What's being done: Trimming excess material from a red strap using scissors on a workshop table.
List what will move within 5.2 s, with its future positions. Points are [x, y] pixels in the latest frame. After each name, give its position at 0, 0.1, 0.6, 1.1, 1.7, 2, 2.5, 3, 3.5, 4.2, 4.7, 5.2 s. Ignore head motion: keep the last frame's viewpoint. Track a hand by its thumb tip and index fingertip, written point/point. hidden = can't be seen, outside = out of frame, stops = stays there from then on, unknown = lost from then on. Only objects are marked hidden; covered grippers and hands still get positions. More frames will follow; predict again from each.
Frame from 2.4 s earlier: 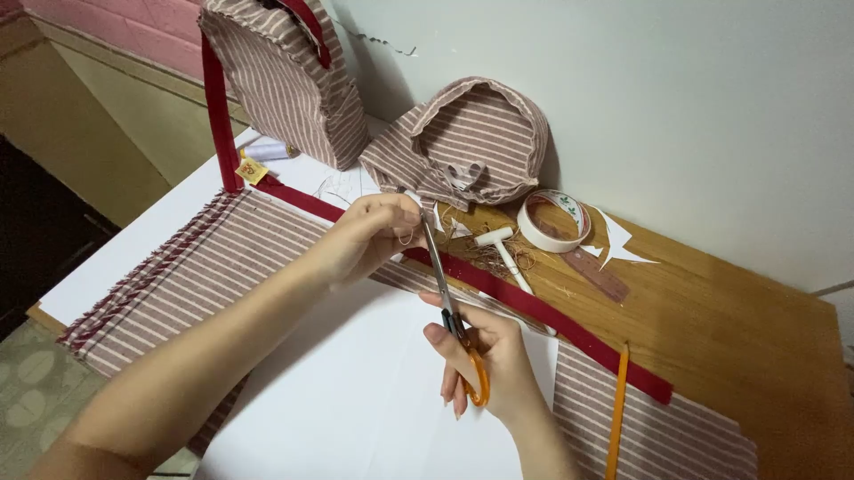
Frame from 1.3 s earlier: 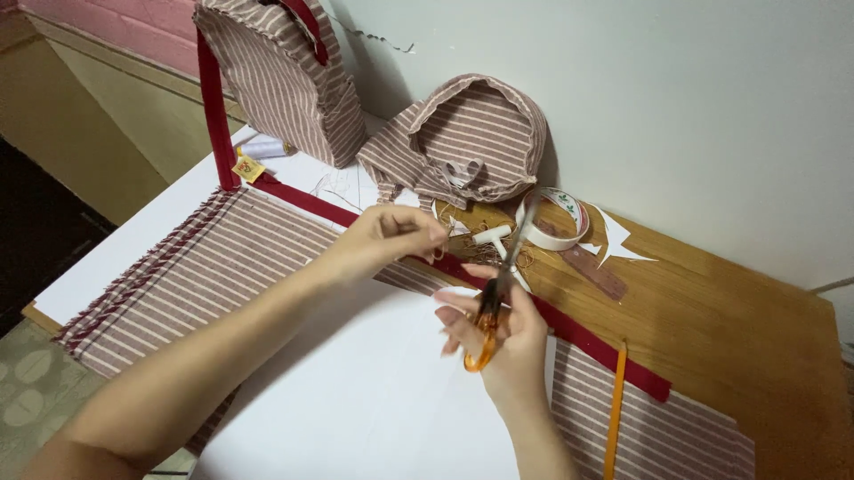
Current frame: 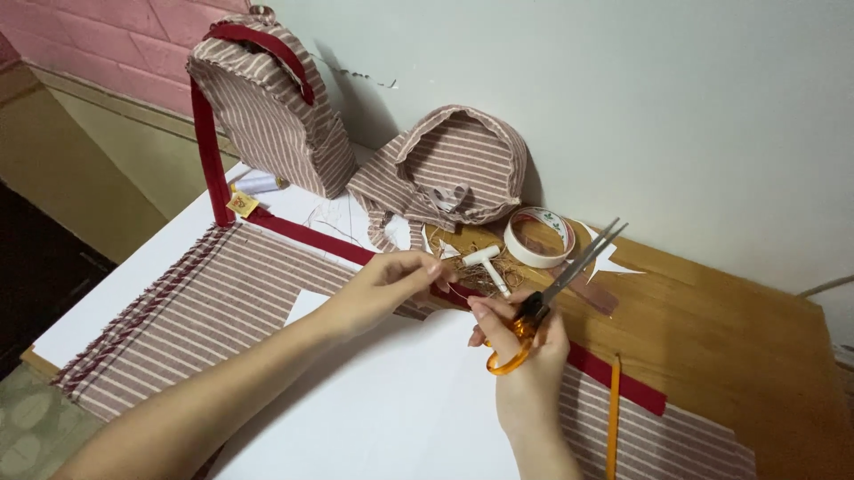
orange-handled scissors: [547, 296] [550, 297] [543, 296] [524, 297] [554, 298] [544, 296] [530, 298] [522, 298] [510, 300] [518, 298] [532, 299] [534, 298]
thin light thread: [456, 292] [459, 289] [459, 299] [462, 303] [455, 290] [463, 307] [467, 303] [466, 302] [466, 306] [459, 296] [461, 311] [459, 306]
left hand: [439, 270]/[457, 282] [443, 277]/[455, 284] [449, 295]/[454, 296] [451, 304]/[459, 303] [437, 281]/[449, 276] [454, 312]/[461, 303] [455, 311]/[460, 307] [454, 308]/[461, 308] [456, 318]/[459, 314] [452, 300]/[457, 304] [454, 316]/[458, 319] [453, 313]/[458, 313]
right hand: [476, 311]/[509, 302] [483, 308]/[514, 300] [473, 309]/[507, 301] [458, 318]/[489, 308] [482, 310]/[517, 299] [473, 313]/[507, 302] [463, 318]/[491, 310] [458, 321]/[486, 311] [452, 325]/[480, 309] [460, 316]/[485, 309] [468, 315]/[498, 306] [465, 314]/[498, 308]

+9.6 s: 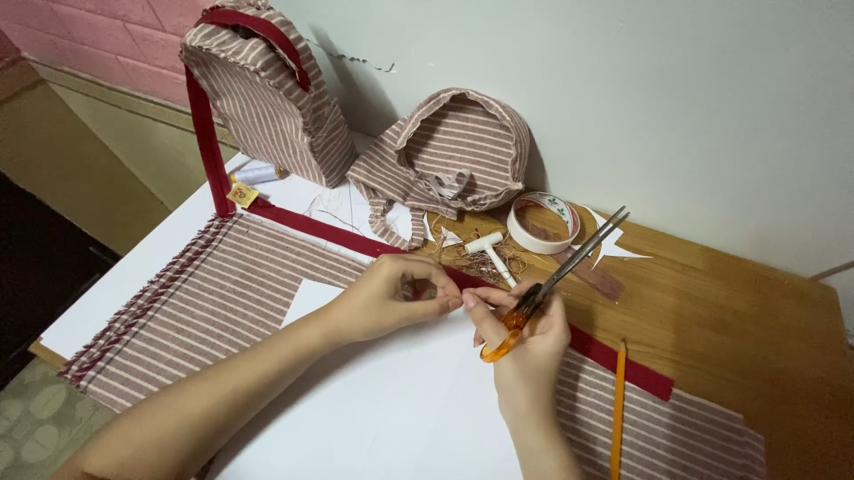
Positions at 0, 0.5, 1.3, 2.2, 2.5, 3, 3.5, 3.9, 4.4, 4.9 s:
orange-handled scissors: [546, 287] [549, 287] [561, 289] [556, 288] [550, 287] [552, 290] [451, 315] [442, 312] stops
thin light thread: [462, 297] [463, 300] [466, 299] [460, 294] [467, 296] [455, 277] [425, 234] [417, 234] stops
left hand: [455, 303]/[459, 305] [456, 303]/[460, 309] [447, 306]/[453, 310] [440, 285]/[448, 280] [464, 301]/[465, 307] [446, 279]/[450, 285] [413, 233]/[421, 236] [409, 231]/[411, 235] stops
right hand: [470, 300]/[512, 297] [473, 297]/[515, 295] [483, 294]/[529, 296] [480, 295]/[523, 296] [474, 298]/[517, 297] [471, 301]/[513, 291] [434, 322]/[411, 315] [427, 326]/[405, 321] [421, 329]/[408, 328] [419, 328]/[415, 335]

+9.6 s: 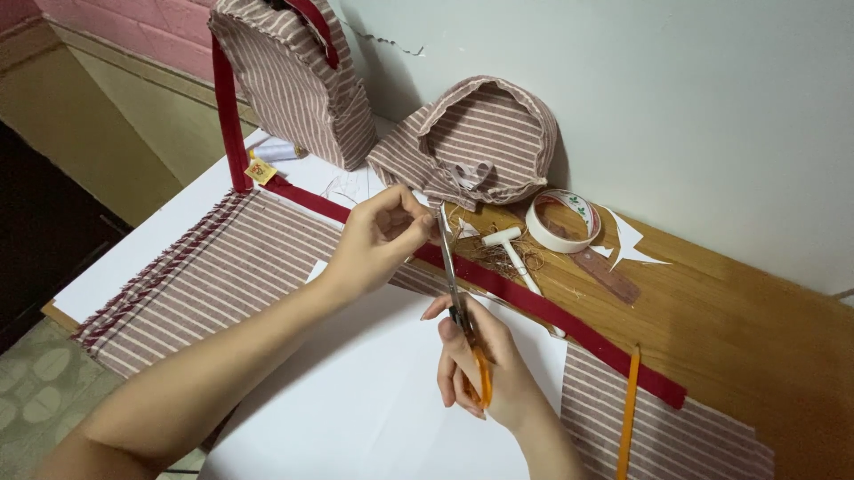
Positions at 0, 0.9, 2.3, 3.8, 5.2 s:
orange-handled scissors: [456, 303] [457, 305] [537, 291] [557, 292] [478, 301]
thin light thread: [438, 216] [437, 217] hidden [467, 245] [463, 234]
left hand: [433, 220]/[424, 227] [433, 222]/[426, 227] [446, 268]/[448, 274] [461, 242]/[475, 243] [457, 230]/[462, 241]
right hand: [445, 320]/[428, 326] [445, 322]/[427, 328] [483, 303]/[509, 296] [517, 328]/[553, 284] [462, 314]/[472, 267]

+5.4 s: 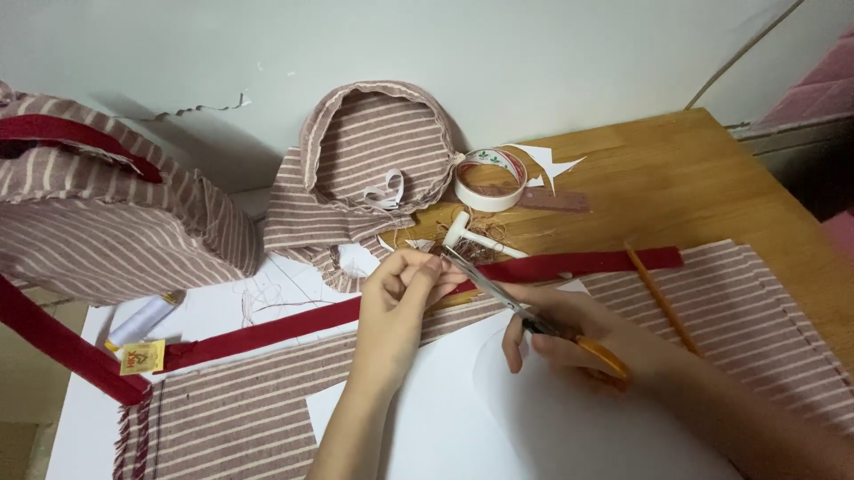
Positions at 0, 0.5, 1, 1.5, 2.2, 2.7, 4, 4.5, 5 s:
orange-handled scissors: [527, 315] [520, 321] [519, 323] [521, 322] [519, 320] [518, 320] [517, 320] [517, 320] [565, 275]
left hand: [436, 259]/[448, 268] [437, 272]/[444, 276] [437, 270]/[443, 278] [439, 268]/[444, 279] [440, 266]/[445, 277] [440, 264]/[447, 278] [440, 266]/[447, 277] [441, 267]/[446, 276] [486, 289]/[491, 284]
right hand: [532, 341]/[483, 288] [518, 353]/[471, 304] [514, 358]/[474, 295] [515, 351]/[473, 314] [514, 355]/[468, 303] [518, 348]/[472, 297] [513, 355]/[466, 295] [516, 354]/[469, 296] [524, 317]/[531, 275]

